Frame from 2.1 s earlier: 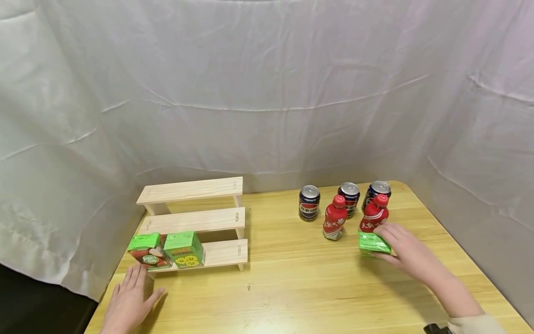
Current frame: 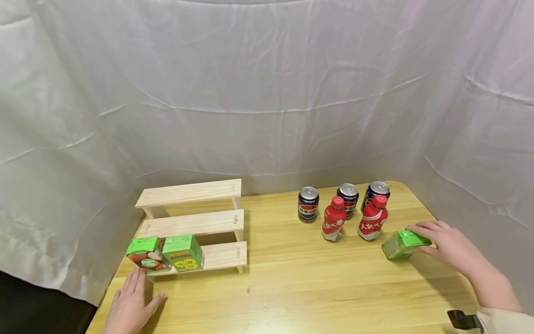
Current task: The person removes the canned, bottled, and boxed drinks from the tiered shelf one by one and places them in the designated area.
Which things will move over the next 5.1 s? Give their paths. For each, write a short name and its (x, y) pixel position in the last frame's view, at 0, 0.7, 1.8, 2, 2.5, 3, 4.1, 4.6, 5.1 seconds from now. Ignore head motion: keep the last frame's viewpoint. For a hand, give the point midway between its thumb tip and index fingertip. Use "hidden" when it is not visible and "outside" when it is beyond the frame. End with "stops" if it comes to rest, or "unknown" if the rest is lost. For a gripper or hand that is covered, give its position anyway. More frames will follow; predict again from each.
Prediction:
right hand: (414, 239) (411, 233) (403, 233) (397, 231) (363, 231) (308, 237) (220, 244) (193, 247) (183, 243)

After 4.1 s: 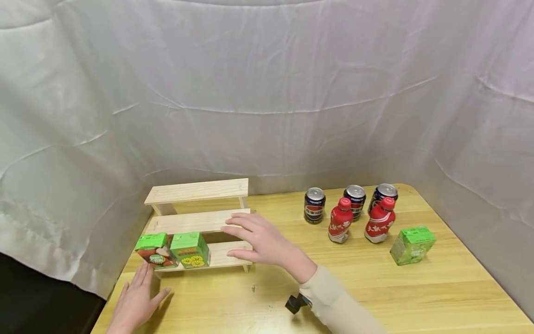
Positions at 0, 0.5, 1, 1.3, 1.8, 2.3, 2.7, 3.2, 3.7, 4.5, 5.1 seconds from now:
green carton with yellow lemon print: (191, 250) (191, 250) (190, 251) (190, 250) (189, 251) (193, 252) (198, 253) (216, 259) (250, 256) (297, 257) (333, 256)
right hand: (227, 242) (200, 244) (190, 240) (185, 242) (184, 243) (186, 246) (192, 248) (211, 256) (244, 254) (292, 255) (328, 254)

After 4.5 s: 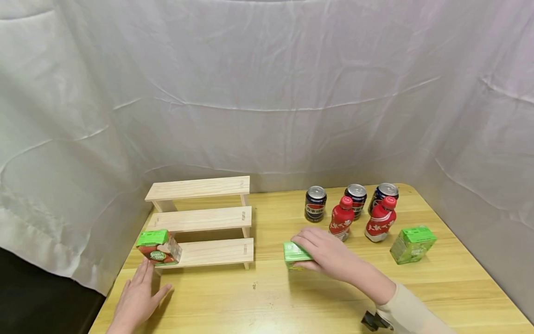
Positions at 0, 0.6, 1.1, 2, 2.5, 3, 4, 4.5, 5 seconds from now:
green carton with yellow lemon print: (299, 255) (335, 254) (356, 252) (369, 251) (370, 249) (370, 248) (371, 248) stops
right hand: (294, 253) (329, 252) (351, 249) (368, 247) (372, 244) (370, 240) (367, 239) (344, 235) (309, 235)

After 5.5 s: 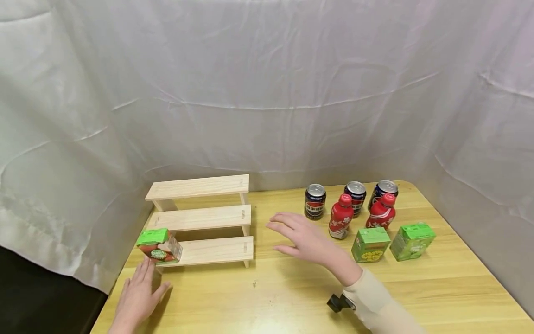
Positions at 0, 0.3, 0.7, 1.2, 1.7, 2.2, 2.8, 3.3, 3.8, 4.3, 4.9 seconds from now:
green carton with red apple print: (159, 246) (159, 246) (159, 246) (159, 246) (159, 246) (159, 246) (158, 247) (157, 248) (155, 248) (158, 246) (180, 247)
right hand: (272, 237) (254, 238) (236, 239) (211, 241) (188, 242) (170, 240) (159, 240) (157, 243) (156, 245) (160, 246) (182, 246)

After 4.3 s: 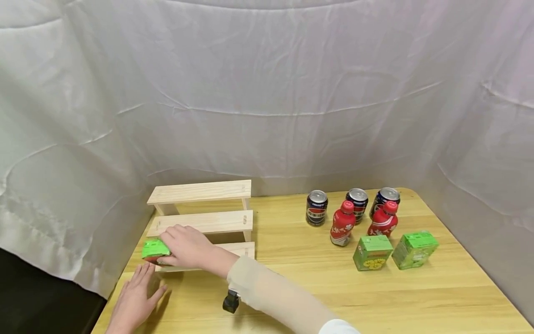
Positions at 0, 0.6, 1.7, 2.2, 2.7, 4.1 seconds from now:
green carton with red apple print: (159, 250) (181, 251) (218, 253) (243, 248) (263, 251) (317, 253)
right hand: (161, 251) (183, 251) (219, 253) (243, 247) (263, 250) (315, 253)

